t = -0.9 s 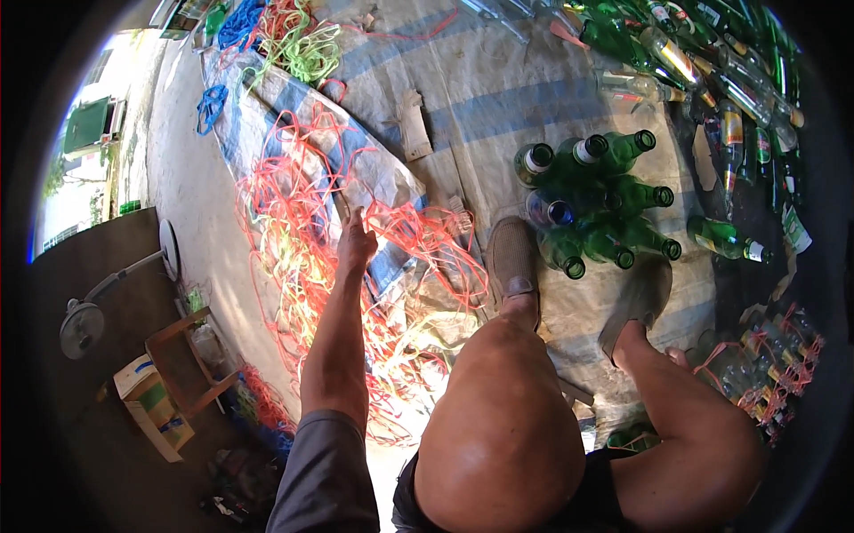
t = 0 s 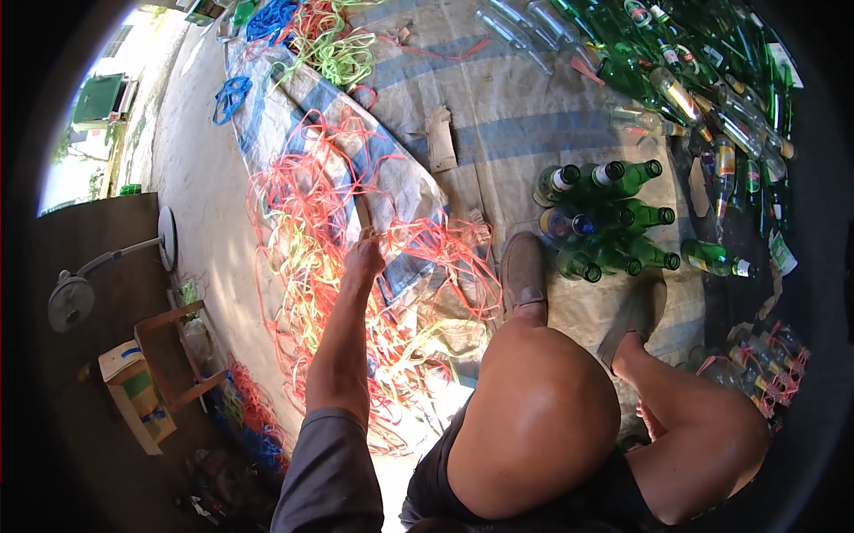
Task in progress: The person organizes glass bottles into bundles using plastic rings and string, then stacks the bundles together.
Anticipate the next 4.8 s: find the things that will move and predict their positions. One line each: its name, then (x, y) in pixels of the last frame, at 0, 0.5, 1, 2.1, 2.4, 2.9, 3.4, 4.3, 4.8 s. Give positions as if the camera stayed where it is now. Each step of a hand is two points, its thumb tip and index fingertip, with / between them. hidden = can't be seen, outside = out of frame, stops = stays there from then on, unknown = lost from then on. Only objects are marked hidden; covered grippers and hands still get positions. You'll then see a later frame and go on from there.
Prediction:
red plastic string: (427, 240) (423, 247) (373, 284) (339, 395) (419, 499) (496, 502) (494, 504) (538, 488) (584, 465)
left hand: (374, 254)/(382, 238) (375, 279)/(372, 270) (279, 306)/(281, 301) (240, 406)/(246, 393) (445, 519)/(443, 531) (368, 438)/(364, 438) (228, 360)/(244, 349) (219, 332)/(229, 332) (227, 343)/(238, 345)
right hand: (631, 395)/(636, 390) (625, 399)/(629, 393) (668, 381)/(671, 376) (791, 383)/(809, 345) outside outside outside unknown

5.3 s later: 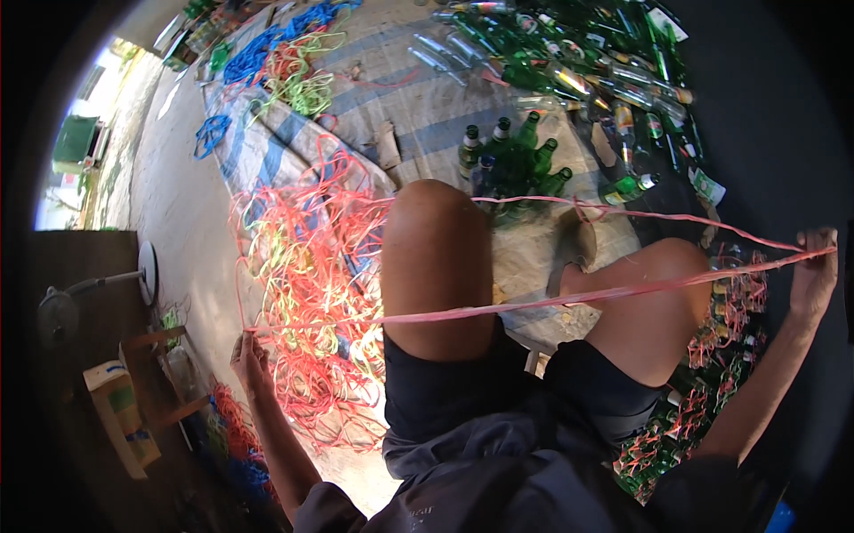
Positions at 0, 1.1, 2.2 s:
red plastic string: (600, 294) (715, 280) (584, 241)
left hand: (244, 331)/(252, 336) (537, 250)/(543, 231) (558, 204)/(564, 209)

